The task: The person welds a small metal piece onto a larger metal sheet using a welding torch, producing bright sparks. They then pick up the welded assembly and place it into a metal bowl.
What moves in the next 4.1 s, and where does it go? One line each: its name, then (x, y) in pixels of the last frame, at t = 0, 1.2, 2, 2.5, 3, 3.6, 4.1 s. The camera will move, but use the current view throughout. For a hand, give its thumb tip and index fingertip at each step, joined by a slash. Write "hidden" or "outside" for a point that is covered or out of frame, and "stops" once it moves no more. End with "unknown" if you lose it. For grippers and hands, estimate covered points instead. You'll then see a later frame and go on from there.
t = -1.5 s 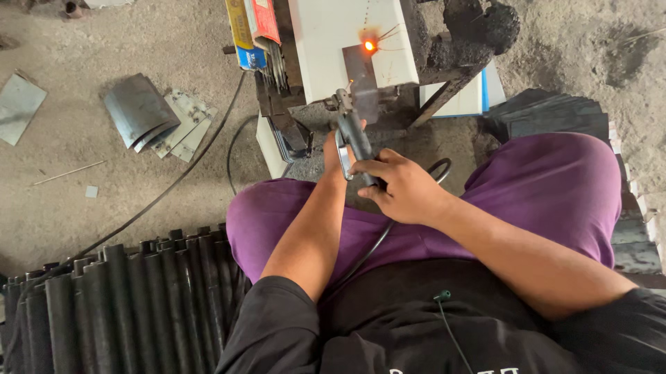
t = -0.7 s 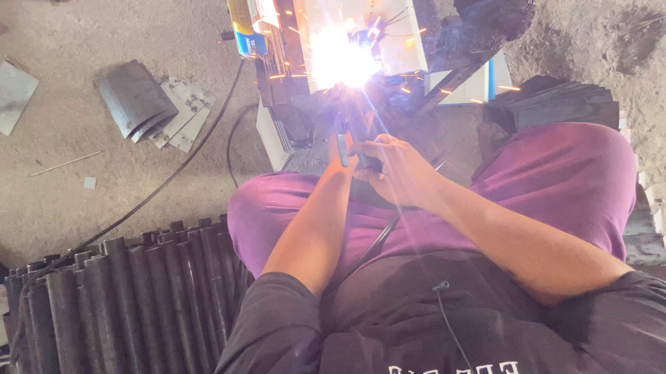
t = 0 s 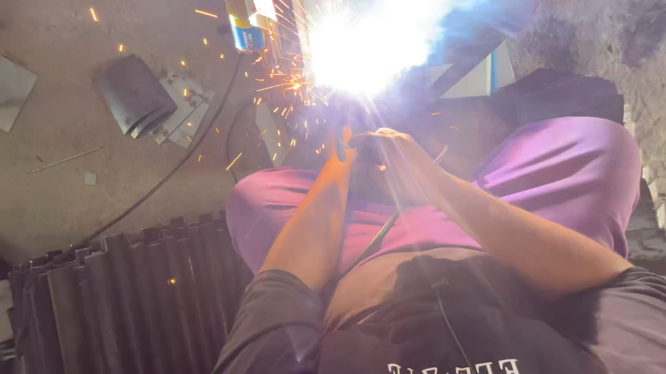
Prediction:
black welding electrode holder: (359, 133) (356, 133) (359, 132) (355, 127) (401, 78) (423, 92) (421, 103)
left hand: (371, 110)/(365, 115) (373, 111)/(364, 114) (373, 111)/(363, 113) (373, 111)/(362, 113) (380, 132)/(360, 132) (386, 159)/(372, 108) (371, 152)/(366, 111)
right hand: (375, 168)/(355, 144) (355, 167)/(350, 145) (362, 166)/(353, 144) (361, 161)/(350, 147) (396, 118)/(403, 93) (440, 119)/(434, 96) (423, 123)/(426, 92)

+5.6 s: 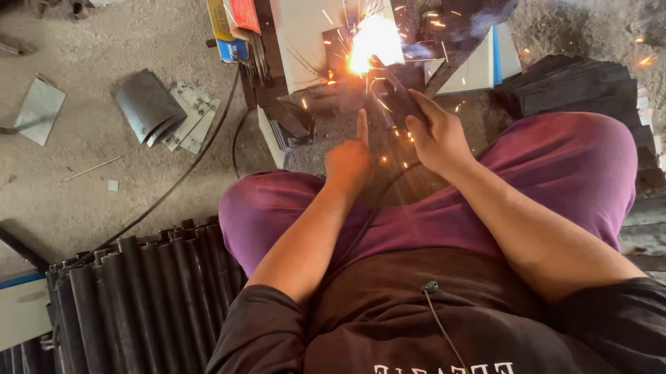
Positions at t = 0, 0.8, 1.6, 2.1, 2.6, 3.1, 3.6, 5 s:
black welding electrode holder: (400, 99) (399, 104) (399, 105) (406, 85) (452, 70) (446, 67) (479, 56) (458, 87)
left hand: (369, 159)/(356, 108) (379, 160)/(358, 108) (375, 159)/(357, 109) (380, 162)/(365, 120) (382, 165)/(373, 134) (385, 174)/(374, 138) (272, 90)/(268, 103) (314, 155)/(315, 157)
right hand: (410, 117)/(412, 90) (411, 120)/(407, 88) (410, 123)/(410, 96) (418, 108)/(422, 79) (479, 75)/(451, 66) (465, 82)/(449, 85) (457, 81)/(492, 41) (433, 106)/(452, 75)

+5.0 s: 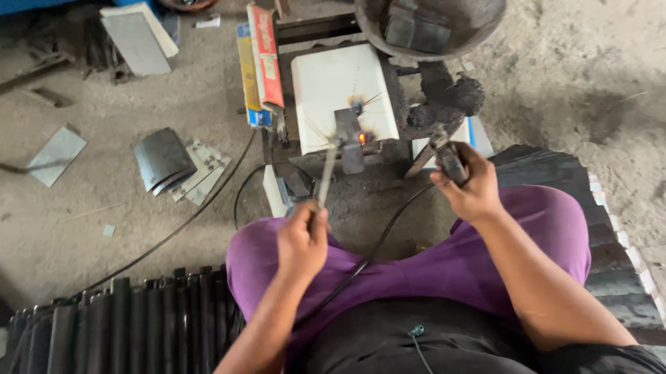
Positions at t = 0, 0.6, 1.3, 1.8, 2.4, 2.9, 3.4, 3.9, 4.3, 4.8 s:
black welding electrode holder: (450, 159) (443, 164) (438, 191) (478, 200) (486, 177) (429, 199) (415, 224) (375, 220) (363, 214) (361, 210)
thin welding rod: (324, 189) (350, 211) (353, 159) (381, 182) (435, 106) (379, 142) (373, 163) (347, 159) (341, 158) (342, 155)
left hand: (325, 209)/(325, 211) (358, 213)/(359, 201) (293, 174)/(288, 174) (196, 243)/(151, 224) (339, 170)/(341, 170) (374, 175)/(379, 172) (383, 185)/(376, 172) (391, 229)/(394, 216) (392, 228)/(395, 215) (400, 226)/(403, 214)
right hand: (430, 173)/(444, 149) (430, 184)/(443, 159) (439, 207)/(428, 182) (474, 227)/(476, 175) (455, 191)/(482, 183) (409, 222)/(428, 173) (404, 243)/(412, 197) (373, 244)/(372, 199) (365, 241)/(363, 193) (361, 238)/(364, 188)

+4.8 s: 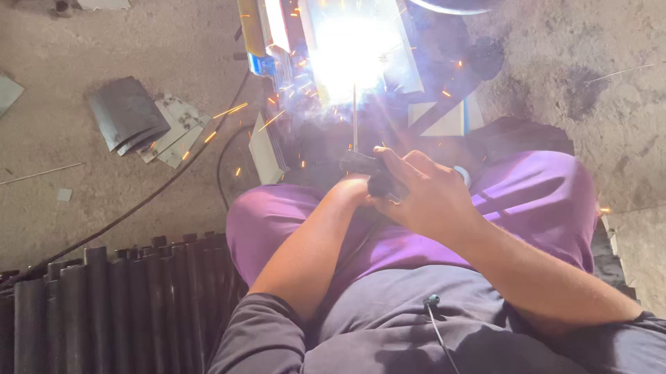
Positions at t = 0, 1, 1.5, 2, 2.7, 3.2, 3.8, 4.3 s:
black welding electrode holder: (373, 173) (378, 173) (381, 172) (380, 171) (374, 169) (377, 168) (580, 81) (552, 109)
left hand: (393, 196)/(396, 184) (396, 197)/(400, 186) (390, 196)/(394, 187) (397, 197)/(404, 187) (402, 198)/(409, 181) (406, 197)/(411, 177) (335, 206)/(348, 189) (256, 158)/(245, 154)
right hand: (371, 203)/(378, 149) (374, 195)/(379, 140) (376, 198)/(382, 140) (370, 194)/(379, 141) (371, 196)/(377, 141) (371, 194)/(355, 151) (570, 73)/(582, 66) (569, 107)/(539, 113)

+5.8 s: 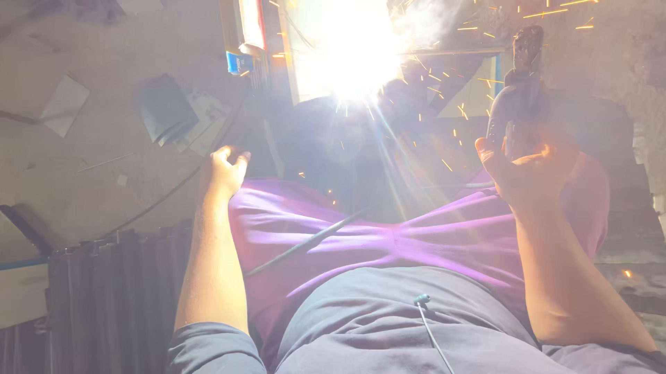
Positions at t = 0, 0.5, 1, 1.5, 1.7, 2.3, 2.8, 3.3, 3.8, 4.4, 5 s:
black welding electrode holder: (520, 93) (521, 98) (537, 92) (529, 95) (520, 100) (513, 107) (521, 101) (512, 91) (424, 147) (313, 173) (314, 169)
thin welding rod: (442, 52) (447, 53) (467, 43) (453, 50) (447, 53) (447, 60) (451, 57) (440, 51) (372, 77) (295, 107) (292, 110)
left hand: (247, 152)/(237, 149) (249, 153)/(243, 151) (249, 152)/(242, 150) (251, 153)/(239, 148) (251, 151)/(243, 148) (268, 165)/(258, 156) (277, 173)/(266, 159) (278, 165)/(269, 152) (282, 159)/(275, 153) (284, 153)/(280, 151) (279, 154)/(279, 152)
right hand: (486, 146)/(509, 128) (488, 139)/(524, 91) (495, 129)/(524, 91) (492, 134)/(525, 96) (484, 142)/(529, 90) (476, 149)/(518, 93) (487, 148)/(516, 102) (475, 137)/(510, 81) (413, 171)/(420, 131) (339, 197)/(319, 165) (332, 193)/(322, 161)

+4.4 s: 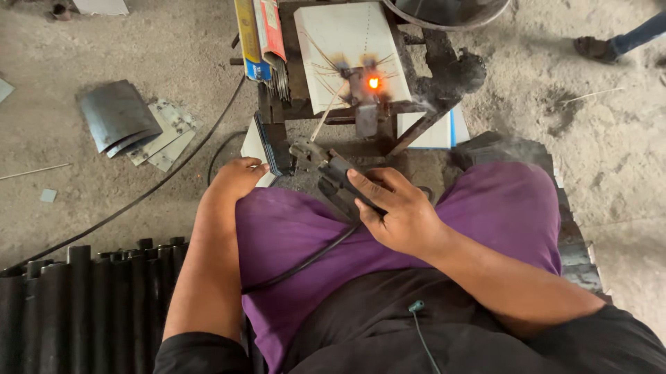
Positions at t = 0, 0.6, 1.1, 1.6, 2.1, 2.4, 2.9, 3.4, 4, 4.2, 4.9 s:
black welding electrode holder: (338, 179) (331, 177) (328, 174) (327, 175) (330, 173) (336, 174) (337, 170) (448, 115) (519, 107) (513, 115) (510, 79)
thin welding rod: (326, 115) (313, 119) (312, 118) (313, 116) (315, 118) (321, 117) (327, 117) hidden hidden hidden (467, 27)
left hand: (266, 167)/(259, 165) (264, 167)/(261, 165) (262, 167)/(259, 164) (263, 164)/(259, 163) (259, 164)/(257, 163) (253, 159)/(255, 160) (250, 158)/(253, 161) (259, 199)/(231, 178) (323, 217)/(322, 218) (330, 148)/(335, 158) (294, 141)/(316, 152)
right hand: (358, 203)/(349, 171) (347, 201)/(341, 170) (349, 198)/(356, 174) (347, 196)/(345, 170) (350, 196)/(348, 170) (353, 196)/(343, 163) (359, 196)/(347, 159) (443, 134)/(455, 104) (550, 104)/(514, 106) (541, 105)/(510, 109) (511, 97)/(507, 79)

